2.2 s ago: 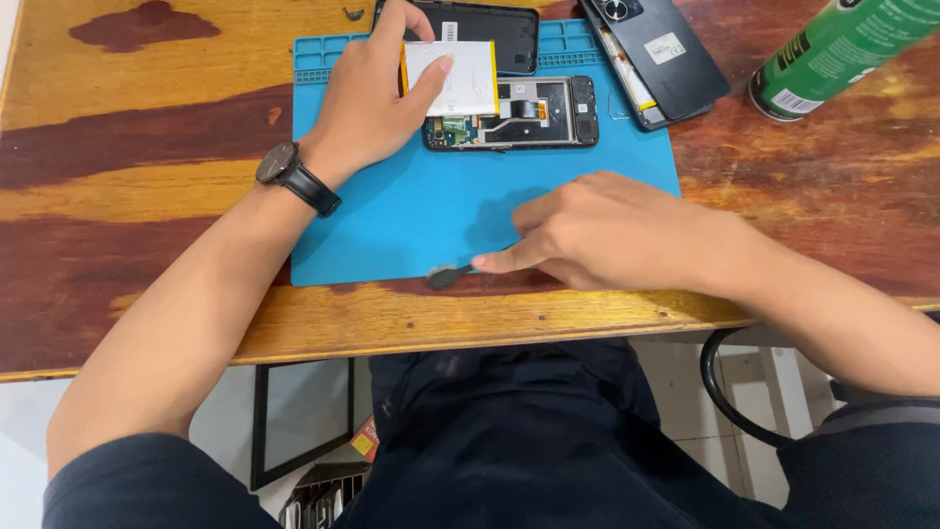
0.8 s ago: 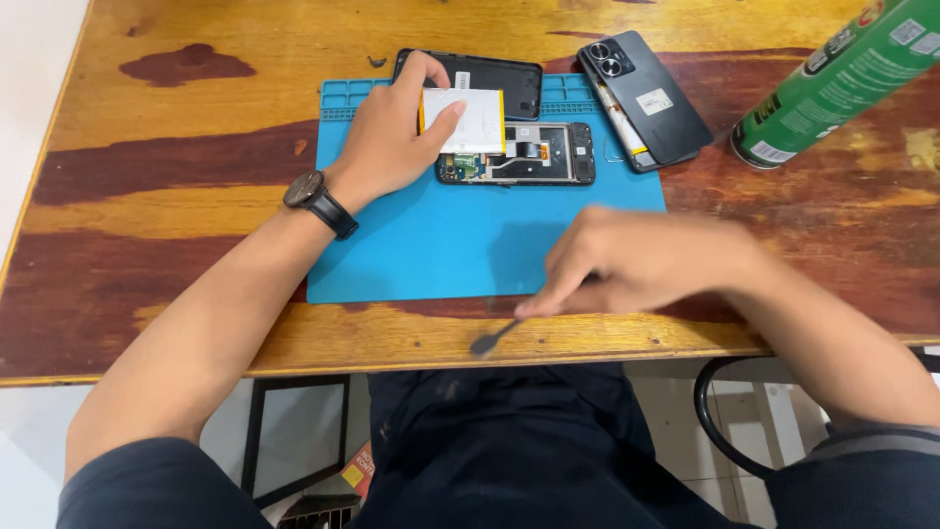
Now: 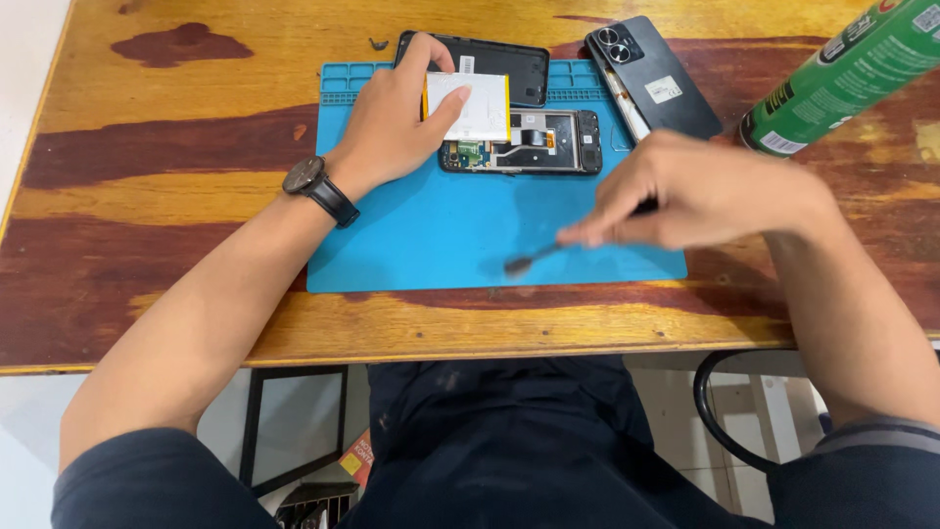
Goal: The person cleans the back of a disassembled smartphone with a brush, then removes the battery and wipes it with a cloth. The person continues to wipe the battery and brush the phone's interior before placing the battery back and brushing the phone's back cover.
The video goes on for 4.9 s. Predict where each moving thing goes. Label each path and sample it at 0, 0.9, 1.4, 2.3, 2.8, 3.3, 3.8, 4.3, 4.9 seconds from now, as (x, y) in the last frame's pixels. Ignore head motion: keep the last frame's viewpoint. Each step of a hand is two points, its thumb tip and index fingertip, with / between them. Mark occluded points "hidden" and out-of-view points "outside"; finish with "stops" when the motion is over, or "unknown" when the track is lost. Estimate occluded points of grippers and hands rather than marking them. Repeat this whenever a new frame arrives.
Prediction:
black toothbrush: (585, 235) (563, 241) (550, 195) (569, 189) (596, 191) stops
white phone battery with yellow edges: (467, 107) (467, 109) (472, 102) (516, 109) (531, 129) (536, 126) (519, 91) (509, 123) (520, 150)
left hand: (463, 95)/(442, 71) (463, 93)/(444, 69) (471, 83)/(455, 49) (507, 114)/(499, 98) (508, 144)/(509, 144) (505, 142)/(506, 140) (506, 83)/(500, 68) (500, 72)/(505, 109) (520, 123)/(507, 121)
right hand: (600, 252)/(568, 246) (569, 255)/(542, 248) (555, 207)/(536, 190) (564, 148)/(576, 137) (567, 177)/(550, 80) (563, 179)/(549, 58) (653, 39)/(645, 35) (641, 153)/(637, 131) (641, 115)/(649, 95)

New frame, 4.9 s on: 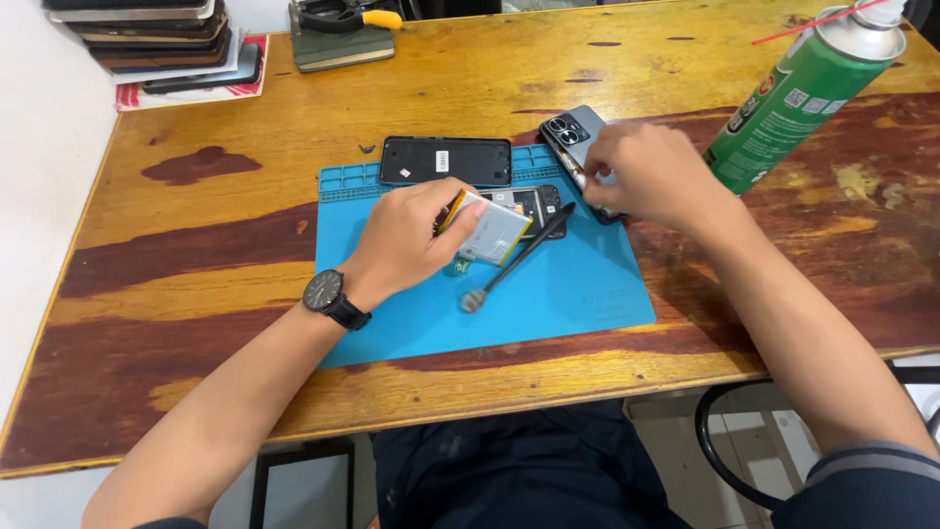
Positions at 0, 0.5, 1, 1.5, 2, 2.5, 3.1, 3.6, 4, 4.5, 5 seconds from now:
left hand: (481, 207)/(472, 205) (483, 207)/(468, 206) (480, 213)/(480, 194) (498, 249)/(493, 193) (502, 251)/(494, 184) (508, 249)/(492, 211) (509, 244)/(484, 204) stops
right hand: (590, 187)/(595, 171) (527, 210)/(536, 203) (517, 217)/(514, 208) (516, 215)/(496, 193) (517, 221)/(517, 213) (525, 220)/(517, 208) (535, 224)/(515, 205) (532, 229)/(512, 211) (520, 223)/(510, 204) (528, 229)/(512, 212) (524, 231)/(512, 212)

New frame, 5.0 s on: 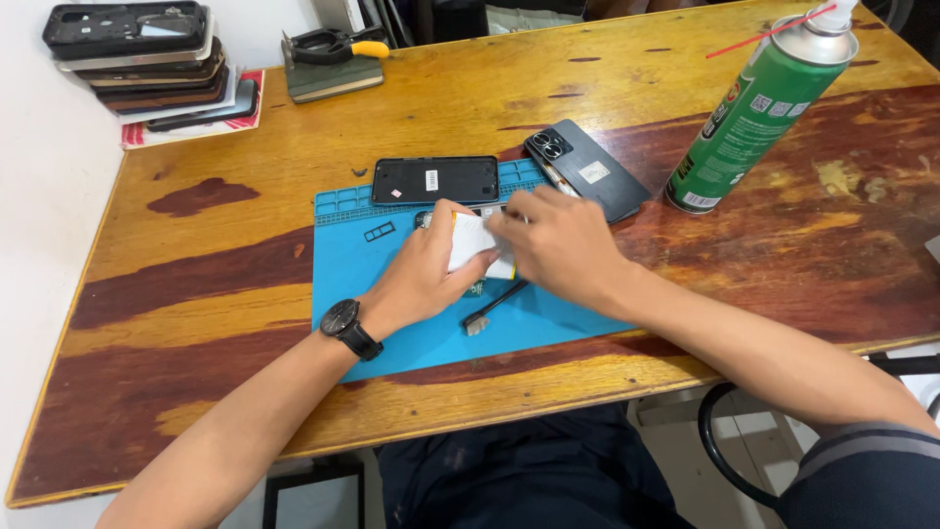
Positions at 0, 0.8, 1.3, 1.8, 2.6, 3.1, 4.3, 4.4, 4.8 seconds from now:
left hand: (493, 255)/(469, 219) (494, 266)/(471, 216) (496, 266)/(473, 218) (495, 267)/(470, 218) (497, 265)/(473, 218) (495, 265)/(472, 222) (492, 260)/(490, 232) (497, 272)/(492, 234) (488, 261)/(497, 206)
right hand: (509, 243)/(496, 225) (505, 251)/(488, 235) (507, 239)/(498, 228) (503, 243)/(494, 236) (507, 246)/(500, 238) (503, 242)/(500, 234) (504, 234)/(497, 223) (505, 235)/(498, 223) (500, 222)/(503, 212)

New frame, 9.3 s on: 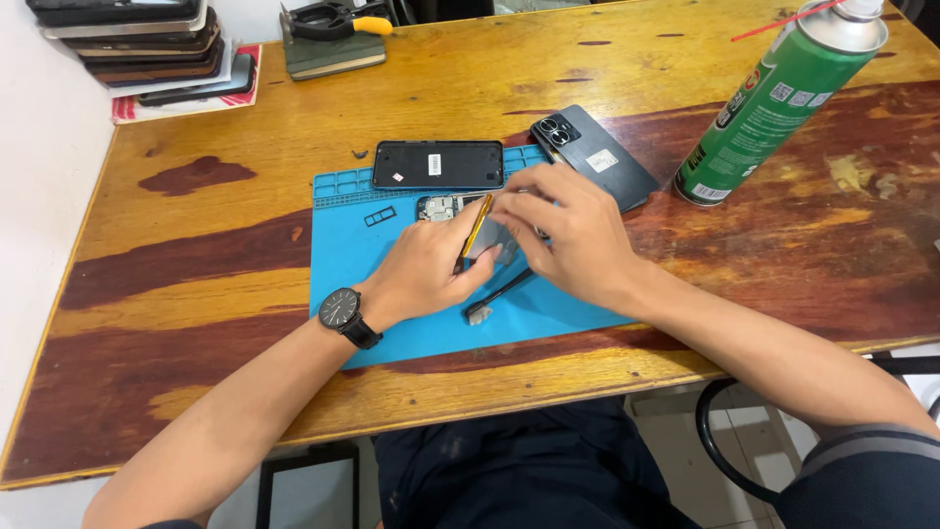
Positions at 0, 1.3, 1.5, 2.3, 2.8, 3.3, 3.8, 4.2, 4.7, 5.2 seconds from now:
white phone battery with yellow edges: (493, 232) (496, 234) (494, 237) (492, 234) (497, 239) (499, 236) (495, 224) (480, 218) (475, 224) (418, 167)
left hand: (495, 255)/(497, 187) (496, 257)/(502, 187) (498, 256)/(500, 189) (499, 256)/(495, 184) (498, 261)/(498, 190) (498, 262)/(499, 189) (491, 246)/(497, 180) (470, 233)/(452, 187) (447, 206)/(438, 199) (387, 135)/(386, 144)
right hand: (500, 219)/(501, 203) (512, 223)/(499, 206) (516, 222)/(495, 205) (519, 219)/(496, 206) (504, 223)/(503, 209) (512, 212)/(513, 204) (524, 190)/(528, 185) (537, 180)/(537, 168) (536, 198)/(527, 192) (523, 224)/(513, 214)

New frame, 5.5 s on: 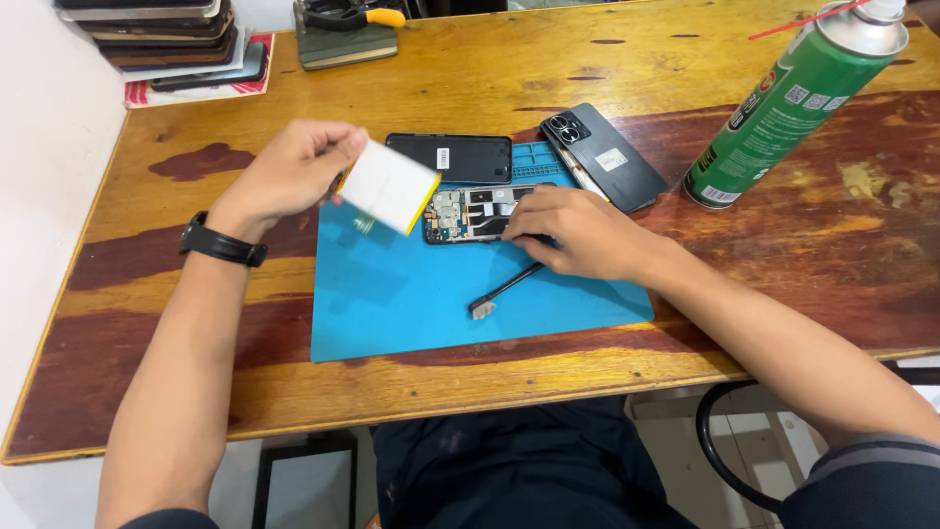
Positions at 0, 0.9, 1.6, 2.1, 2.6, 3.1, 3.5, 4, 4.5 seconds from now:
black toothbrush: (529, 270) (530, 271) (527, 213) (531, 199) (548, 187) (565, 175) (550, 189) (529, 190) (532, 190)
white phone battery with yellow edges: (388, 185) (377, 246) (373, 270) stops
left hand: (363, 140)/(370, 169) (382, 201)/(365, 203) (453, 254)/(438, 173) (447, 248)/(438, 195) (446, 248)/(439, 196) (447, 247)/(438, 195) (447, 249)/(438, 195) (445, 249)/(438, 196) (445, 247)/(459, 210)
right hand: (524, 247)/(509, 238) (530, 263)/(514, 251) (547, 222)/(542, 203) (538, 211)/(541, 203) (547, 199)/(558, 194) (567, 183)/(580, 178) (529, 196)/(550, 192) (517, 199)/(539, 194) (533, 205)/(540, 191)

